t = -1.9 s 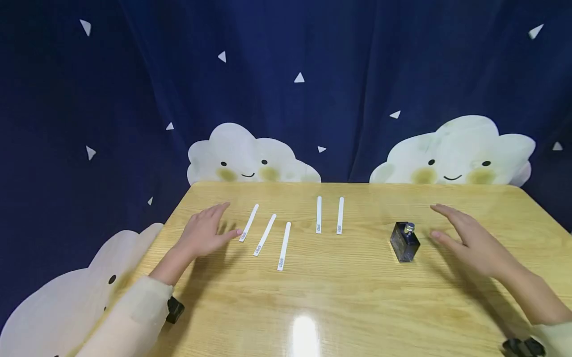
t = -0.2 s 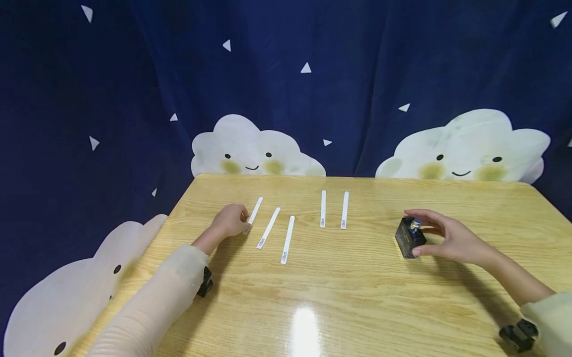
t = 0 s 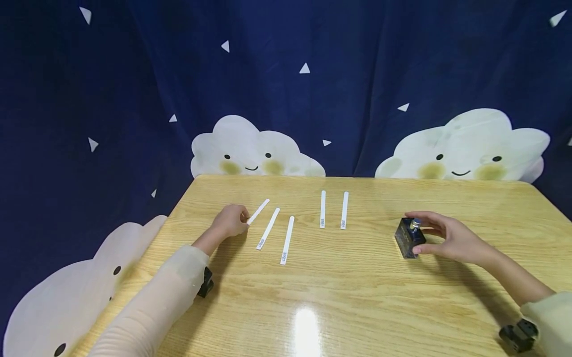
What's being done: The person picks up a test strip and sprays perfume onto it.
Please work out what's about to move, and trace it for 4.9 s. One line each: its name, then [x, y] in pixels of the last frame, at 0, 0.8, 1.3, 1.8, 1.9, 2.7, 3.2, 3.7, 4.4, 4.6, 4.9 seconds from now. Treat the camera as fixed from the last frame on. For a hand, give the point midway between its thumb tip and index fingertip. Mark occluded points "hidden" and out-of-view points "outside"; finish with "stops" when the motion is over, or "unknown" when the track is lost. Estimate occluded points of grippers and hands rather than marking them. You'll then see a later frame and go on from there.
white paper test strip: [255, 215] [253, 214] [252, 213] [249, 212] [248, 211] [252, 205] [261, 204] [282, 206] [305, 213] [309, 216] [317, 219]
dark glass perfume bottle: [410, 238] [410, 238] [408, 237] [405, 242] [404, 242] [395, 235] [387, 238] [381, 240] [371, 236] [368, 233] [368, 229]
left hand: [250, 222] [245, 222] [246, 222] [239, 221] [238, 221] [248, 211] [258, 210] [276, 214] [299, 226] [303, 229] [310, 233]
right hand: [411, 231] [411, 230] [407, 231] [403, 233] [402, 231] [391, 220] [382, 224] [376, 220] [365, 222] [362, 220] [359, 215]

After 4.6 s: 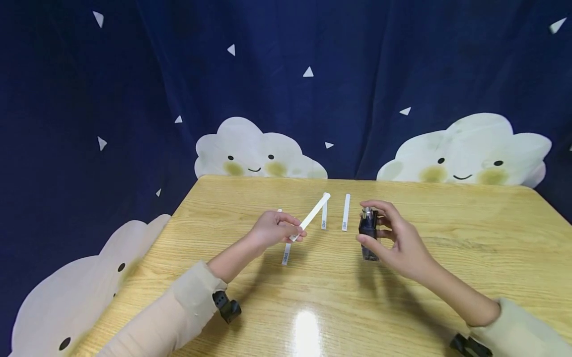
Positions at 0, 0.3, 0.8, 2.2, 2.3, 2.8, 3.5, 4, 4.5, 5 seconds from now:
white paper test strip: [311, 216] [318, 220] [326, 222] [328, 225] [328, 225] [327, 227] [291, 220] [269, 216] [261, 217] [259, 222]
dark glass perfume bottle: [368, 234] [369, 230] [370, 227] [372, 229] [372, 229] [373, 230] [379, 234] stops
left hand: [305, 229] [312, 233] [316, 237] [319, 240] [319, 240] [316, 241] [286, 232] [266, 227] [258, 227] [255, 229]
right hand: [363, 221] [360, 216] [359, 216] [361, 217] [361, 218] [362, 217] [370, 222] [377, 224] stops

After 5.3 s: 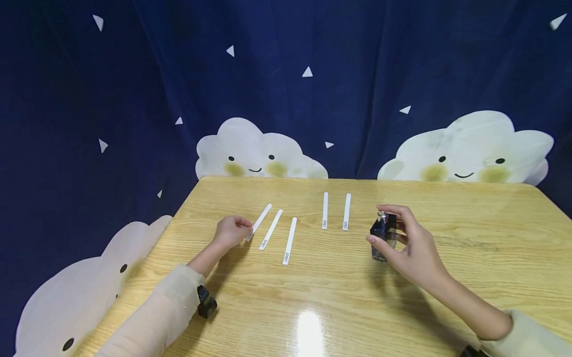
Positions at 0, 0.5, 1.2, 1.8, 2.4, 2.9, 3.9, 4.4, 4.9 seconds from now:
white paper test strip: [271, 229] [271, 229] [276, 229] [278, 231] [280, 229] [283, 228] [278, 224] [270, 225] [271, 227]
left hand: [254, 229] [262, 230] [271, 237] stops

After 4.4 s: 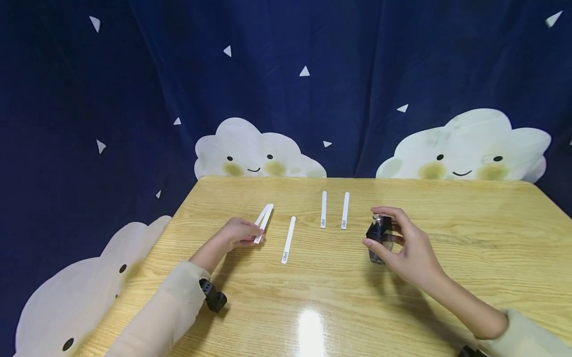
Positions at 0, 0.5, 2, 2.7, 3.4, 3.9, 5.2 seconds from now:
white paper test strip: [265, 223] [267, 224] [301, 226] [318, 229] [321, 230] [321, 230] [275, 226]
dark glass perfume bottle: [380, 237] [378, 238] [373, 235] [368, 233] [367, 231] [366, 232] [376, 236]
left hand: [266, 232] [268, 234] [299, 239] [313, 242] [316, 244] [316, 244] [275, 236]
right hand: [371, 225] [369, 227] [364, 223] [358, 222] [357, 220] [355, 221] [367, 225]

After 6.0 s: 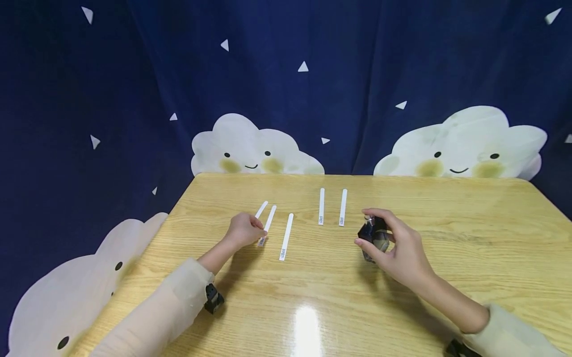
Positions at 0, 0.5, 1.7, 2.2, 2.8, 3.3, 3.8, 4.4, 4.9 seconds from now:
white paper test strip: [286, 237] [286, 237] [296, 234] [294, 236] [302, 237] [300, 238] [294, 237] [302, 231] [315, 232]
left hand: [267, 232] [280, 232] [292, 240] [290, 243] [288, 242] [292, 248] [288, 247] [296, 244] [306, 246]

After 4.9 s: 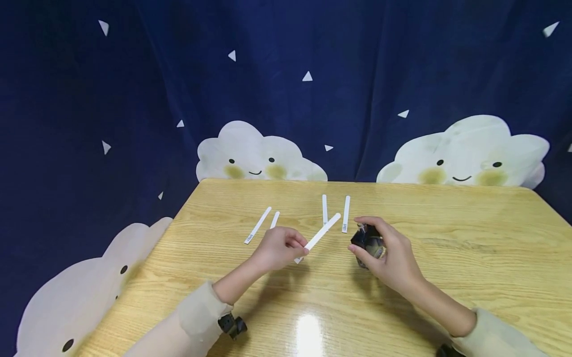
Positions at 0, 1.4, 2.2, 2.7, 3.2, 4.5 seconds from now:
white paper test strip: [318, 237] [318, 237] [293, 233] [284, 233] [286, 231] hidden
left hand: [309, 251] [309, 253] [290, 246] [284, 240] [285, 240] [318, 221]
right hand: [355, 233] [360, 229] [366, 229] stops

